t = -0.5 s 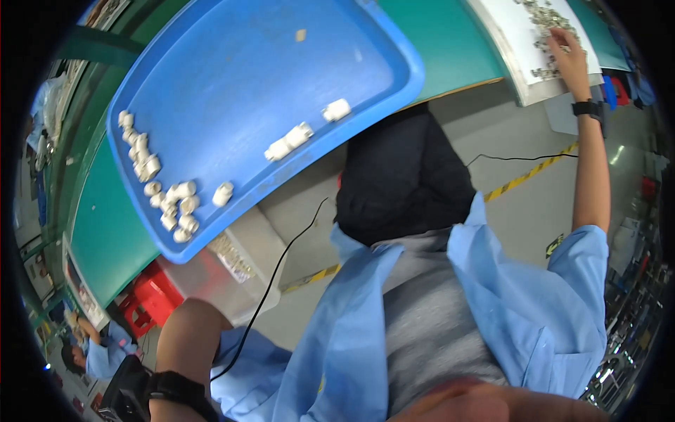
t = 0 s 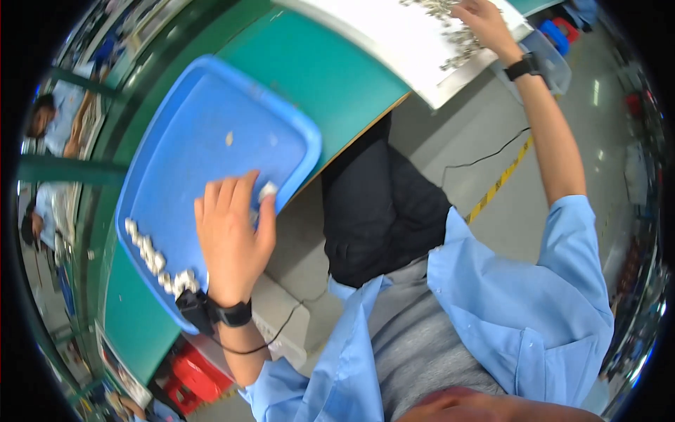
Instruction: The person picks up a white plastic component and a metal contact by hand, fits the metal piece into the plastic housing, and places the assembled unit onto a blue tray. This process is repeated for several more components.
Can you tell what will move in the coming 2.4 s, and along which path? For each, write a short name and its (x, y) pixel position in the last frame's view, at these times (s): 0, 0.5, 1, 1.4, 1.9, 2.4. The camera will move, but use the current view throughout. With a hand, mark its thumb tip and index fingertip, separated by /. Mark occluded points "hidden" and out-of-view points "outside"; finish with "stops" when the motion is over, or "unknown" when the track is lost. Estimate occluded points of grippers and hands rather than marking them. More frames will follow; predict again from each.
white plastic housing: (268, 192) (265, 188) (264, 193) (258, 185) (253, 168) (431, 126)
left hand: (264, 198)/(257, 178) (263, 190)/(264, 174) (258, 194)/(259, 183) (258, 192)/(255, 180) (256, 176)/(260, 161) (420, 172)/(419, 165)
right hand: (448, 10)/(445, 3) (446, 15)/(445, 13) (435, 12)/(433, 11) outside outside (449, 121)/(412, 117)

